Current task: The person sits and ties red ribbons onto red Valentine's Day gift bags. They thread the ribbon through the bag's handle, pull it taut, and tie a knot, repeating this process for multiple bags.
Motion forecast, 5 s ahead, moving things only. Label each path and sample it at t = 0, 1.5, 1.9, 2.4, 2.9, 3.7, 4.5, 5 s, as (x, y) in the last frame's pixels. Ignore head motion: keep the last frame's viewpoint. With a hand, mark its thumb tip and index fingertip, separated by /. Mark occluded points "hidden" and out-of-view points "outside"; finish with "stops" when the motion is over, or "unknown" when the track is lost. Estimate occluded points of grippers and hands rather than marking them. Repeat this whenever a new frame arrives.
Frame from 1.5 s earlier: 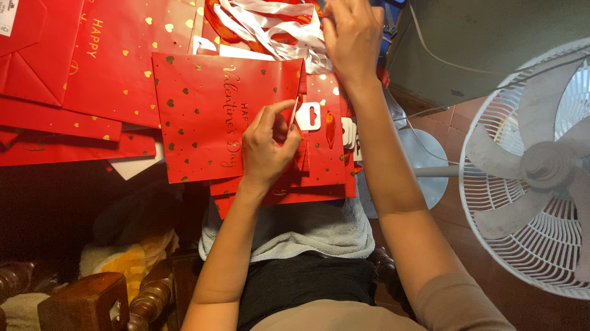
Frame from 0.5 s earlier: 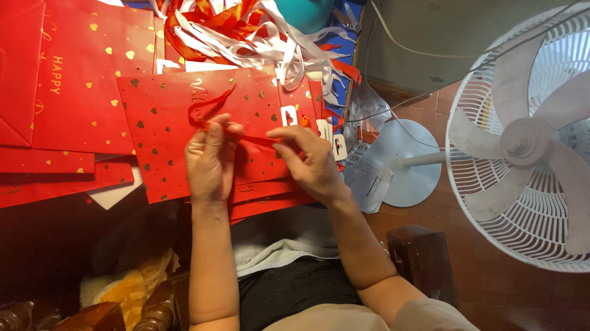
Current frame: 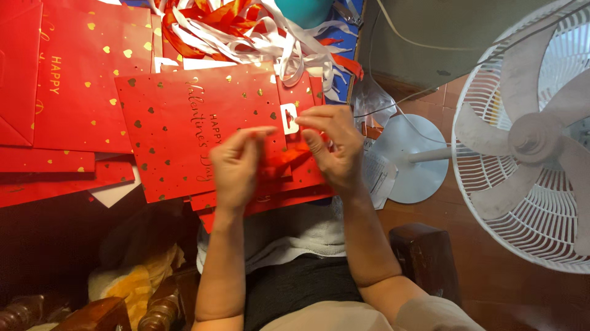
red Valentine's Day gift bag with gold script: (201, 131) (183, 111) (181, 85) (181, 79) (184, 76) (184, 73) (184, 69) (181, 67)
red satin ribbon: (281, 158) (281, 155) (277, 152) (278, 151) (277, 147) (246, 102) (219, 96) (217, 95)
left hand: (259, 134)/(272, 131) (245, 119)/(242, 120) (247, 113)/(243, 107) (248, 110)/(242, 107) (254, 109)/(250, 102) (246, 106)/(244, 94) (202, 90)/(203, 85) (234, 99)/(236, 95)
right hand: (302, 131)/(302, 120) (260, 122)/(260, 114) (255, 114)/(256, 106) (256, 119)/(261, 113) (262, 114)/(267, 106) (264, 110)/(268, 103) (263, 112)/(278, 102) (262, 105)/(276, 104)

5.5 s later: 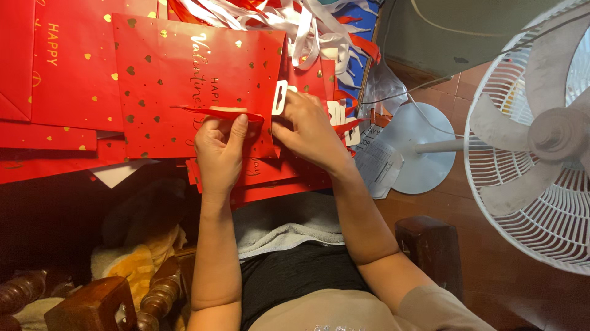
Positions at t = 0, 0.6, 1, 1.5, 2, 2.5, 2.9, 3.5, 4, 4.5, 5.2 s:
red Valentine's Day gift bag with gold script: (197, 88) (196, 87) (195, 86) (195, 86) (194, 84) (199, 80) (197, 83) (190, 100) (194, 101) (199, 102) (203, 101)
red satin ribbon: (226, 113) (197, 111) (210, 109) (202, 113) (188, 117) (158, 153) (204, 164) (251, 171) (246, 177) (252, 175) (258, 158)
left hand: (243, 115)/(245, 110) (199, 110)/(208, 107) (258, 115)/(253, 111) (241, 115)/(243, 114) (178, 113)/(197, 105) (37, 196)/(43, 169) (73, 132)/(94, 123) (251, 77)/(247, 90) (259, 80)/(258, 100) (267, 79)/(265, 101) (269, 87)/(271, 101)
right hand: (271, 125)/(263, 111) (272, 119)/(284, 117) (270, 122)/(273, 111) (270, 123)/(274, 112) (270, 119)/(285, 120) (283, 104)/(289, 91) (283, 108)/(290, 80) (281, 113)/(274, 86) (285, 118)/(274, 93) (279, 87)/(276, 71) (287, 77)/(284, 70)

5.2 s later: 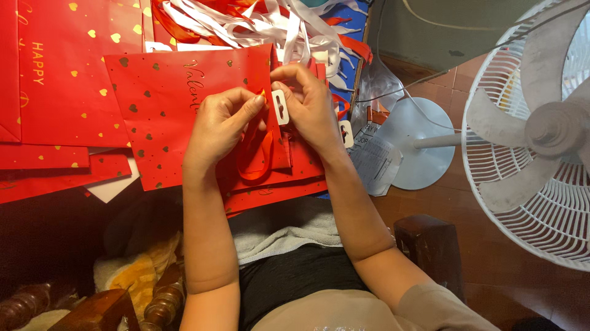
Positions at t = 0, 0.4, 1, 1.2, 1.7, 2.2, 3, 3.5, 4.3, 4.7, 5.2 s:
red Valentine's Day gift bag with gold script: (195, 115) (200, 117) (205, 121) (206, 120) (207, 122) (207, 122) (207, 122) (208, 125) (201, 128) (209, 136) (240, 140)
red satin ribbon: (254, 167) (256, 161) (257, 151) (257, 148) (260, 142) (261, 140) (261, 136) (299, 80) (287, 92) (293, 106) (300, 122)
left hand: (260, 98)/(264, 111) (251, 104)/(258, 111) (249, 103)/(256, 109) (248, 103)/(255, 108) (246, 104)/(254, 111) (245, 105)/(251, 108) (251, 107)/(258, 110) (289, 135)/(261, 94) (271, 132)/(262, 99) (258, 161)/(255, 128) (303, 150)/(276, 106)
right hand: (278, 86)/(275, 79) (289, 80)/(285, 80) (289, 88)/(281, 70) (279, 101)/(271, 88) (287, 88)/(282, 76) (303, 79)/(288, 80) (307, 80)/(310, 73) (338, 77)/(345, 57) (286, 127)/(280, 94) (264, 166)/(250, 165) (345, 117)/(335, 104)

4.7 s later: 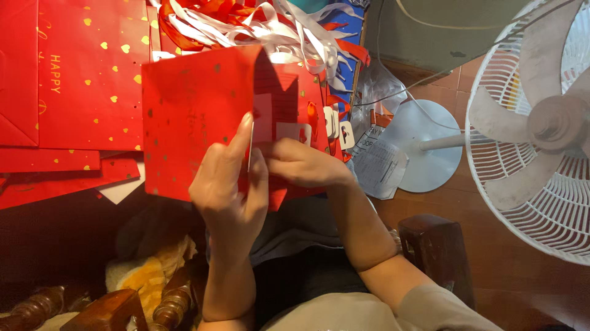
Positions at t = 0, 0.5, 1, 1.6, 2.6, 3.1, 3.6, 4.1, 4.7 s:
red Valentine's Day gift bag with gold script: (205, 127) (231, 127) (230, 114) (216, 120) (257, 164) stops
red satin ribbon: (287, 100) (295, 116) (295, 116) (295, 116) (295, 116) (295, 116) (295, 116) (295, 116) hidden
red gift bag with barcode label: (59, 72) (59, 72) (59, 72) (59, 66) (202, 105) stops
red satin ribbon: hidden hidden hidden hidden hidden (263, 26) (338, 45) (409, 52) (343, 94)
orange-red folded satin ribbon: hidden hidden hidden hidden hidden (210, 5) (231, 32) (234, 57) (234, 57)
left hand: (252, 151)/(246, 116) (297, 141)/(268, 98) (214, 119)/(213, 91) (125, 116)/(109, 82) (258, 113)/(254, 113) (257, 121)/(257, 109) (261, 121)/(259, 112) (264, 119)/(261, 116) (251, 109)/(254, 114)
right hand: (261, 160)/(248, 160) (335, 105)/(325, 93) (247, 121)/(244, 84) (243, 135)/(239, 92) (243, 26)/(241, 4) (303, 48)/(311, 46) (404, 66)/(407, 56) (491, 70)/(502, 55) (275, 102)/(282, 86)

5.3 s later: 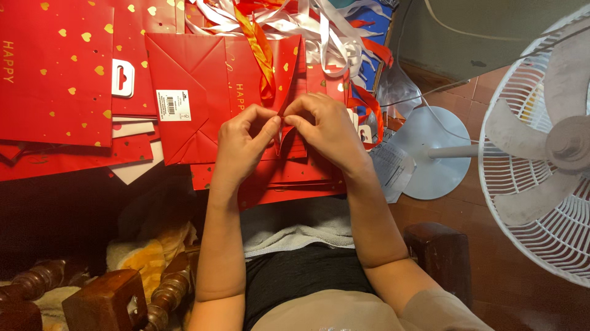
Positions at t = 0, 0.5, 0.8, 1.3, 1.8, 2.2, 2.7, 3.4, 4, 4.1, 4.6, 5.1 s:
red gift bag with barcode label: (225, 97) (224, 98) (223, 97) (221, 96) (221, 97) (220, 97) (186, 110) (183, 113) (236, 93) (235, 92) (224, 96) (219, 104)
red satin ribbon: (369, 106) (368, 106) (266, 107) (229, 105) (229, 102) (223, 106) (158, 129) (211, 112) (181, 132) (195, 140) (282, 123) (283, 123)
left hand: (278, 118)/(277, 120) (269, 112)/(269, 110) (257, 108)/(258, 105) (229, 101)/(236, 102) (257, 106)/(256, 108) (229, 102)/(226, 89) (121, 119)/(120, 112) (212, 109)/(208, 103) (66, 133)/(62, 117) (72, 126)/(65, 112) (275, 86)/(274, 70) (278, 87)/(277, 79)
right hand: (289, 119)/(291, 114) (290, 121)/(294, 113) (290, 123)/(290, 115) (288, 122)/(288, 114) (289, 122)/(288, 116) (290, 111)/(290, 110) (290, 103)/(287, 98) (260, 122)/(273, 120) (306, 103)/(318, 102) (304, 102)/(314, 99) (299, 104)/(303, 72) (295, 106)/(291, 72)

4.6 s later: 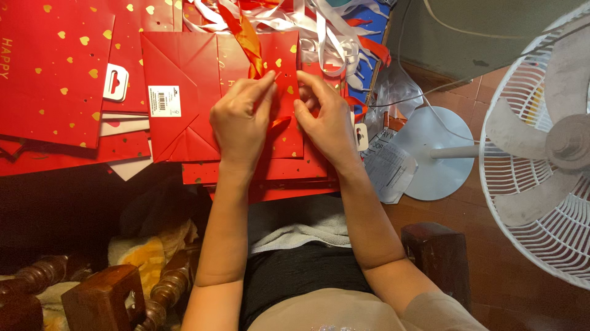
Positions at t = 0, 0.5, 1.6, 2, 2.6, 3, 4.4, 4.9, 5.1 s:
red gift bag with barcode label: (222, 96) (217, 103) (220, 102) (222, 101) (211, 93) (206, 90) (209, 92) stops
red satin ribbon: (279, 122) (280, 122) (259, 99) (246, 96) (253, 91) (233, 87) (227, 94) (238, 87) (246, 87)
left hand: (272, 86)/(271, 69) (276, 87)/(275, 78) (240, 79)/(240, 69) (221, 83)/(226, 65) (251, 112)/(236, 69) (218, 97)/(215, 73) (261, 124)/(249, 112) (264, 112)/(256, 113) (254, 116)/(257, 109)
right hand: (297, 103)/(301, 72) (293, 106)/(289, 72) (302, 81)/(302, 63) (302, 76)/(300, 70) (303, 78)/(299, 69) (298, 94)/(295, 72) (295, 86)/(296, 79) (296, 87)/(297, 80) (302, 83)/(300, 78)

